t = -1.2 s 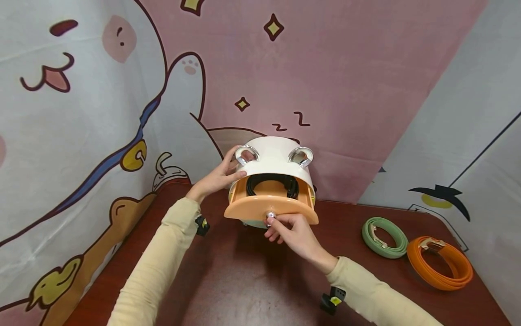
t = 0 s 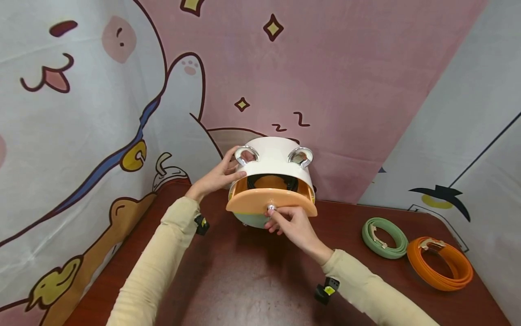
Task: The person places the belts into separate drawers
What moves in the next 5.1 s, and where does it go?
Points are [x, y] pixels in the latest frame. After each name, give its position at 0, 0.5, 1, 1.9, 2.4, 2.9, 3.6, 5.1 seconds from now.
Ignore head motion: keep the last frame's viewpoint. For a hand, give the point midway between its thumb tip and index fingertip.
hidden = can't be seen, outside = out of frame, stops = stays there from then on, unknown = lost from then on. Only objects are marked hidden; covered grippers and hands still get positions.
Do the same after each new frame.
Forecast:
peach drawer with silver knob: [271, 202] [271, 199] [271, 195] [271, 189] stops
right hand: [272, 214] [272, 210] [272, 208] [273, 200] [274, 197] [273, 195] [274, 196] [277, 214]

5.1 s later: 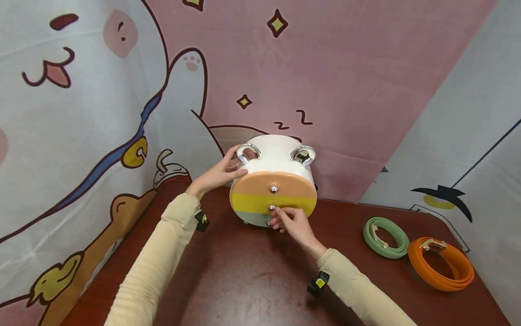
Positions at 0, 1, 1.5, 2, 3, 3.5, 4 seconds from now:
yellow drawer with silver knob: [272, 203] [272, 204] [272, 204] [273, 206] [274, 211] stops
right hand: [279, 213] [273, 210] [273, 210] [274, 212] [274, 220] [274, 222] [275, 225]

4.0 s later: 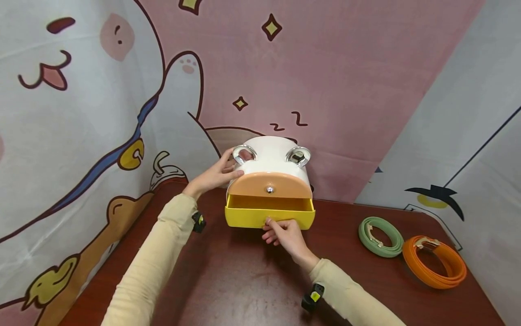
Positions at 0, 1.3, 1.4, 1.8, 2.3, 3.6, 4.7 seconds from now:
yellow drawer with silver knob: [269, 213] [269, 216] [269, 217] [270, 218] [270, 219] [269, 223] [269, 225]

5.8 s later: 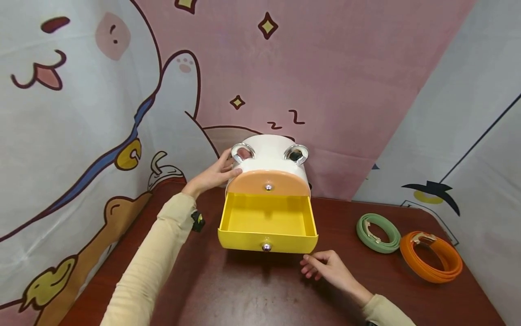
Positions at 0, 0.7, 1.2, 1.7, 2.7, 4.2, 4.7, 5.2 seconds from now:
right hand: [309, 262] [336, 253] [357, 246] [383, 245] [446, 241] [462, 255] [459, 266] [463, 260]

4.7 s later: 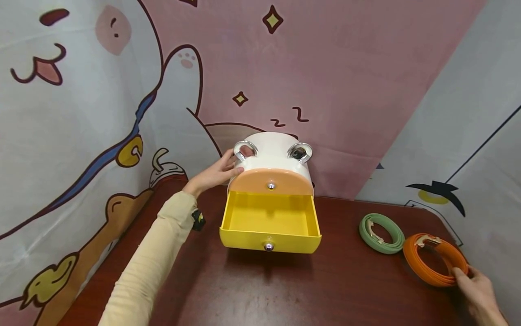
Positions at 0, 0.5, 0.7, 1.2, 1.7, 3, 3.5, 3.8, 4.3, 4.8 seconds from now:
coiled orange belt: [436, 260] [436, 263] [435, 266] [435, 264] [432, 262] [400, 243] [389, 234] [386, 228] [378, 220] [357, 217]
right hand: [464, 268] [469, 261] [468, 257] [463, 250] [459, 243] [422, 223] [411, 213] [408, 205] [396, 198] [375, 194]

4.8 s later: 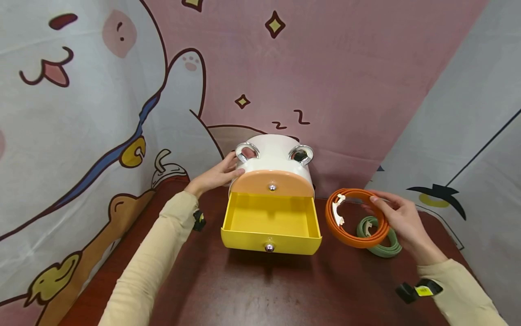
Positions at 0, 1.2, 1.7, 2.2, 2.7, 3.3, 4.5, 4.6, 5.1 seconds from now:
coiled orange belt: [357, 218] [320, 216] [306, 213] [275, 219] stops
right hand: [375, 196] [337, 191] [330, 201] [311, 226] [308, 226] [297, 237] [278, 263] [278, 263] [274, 261]

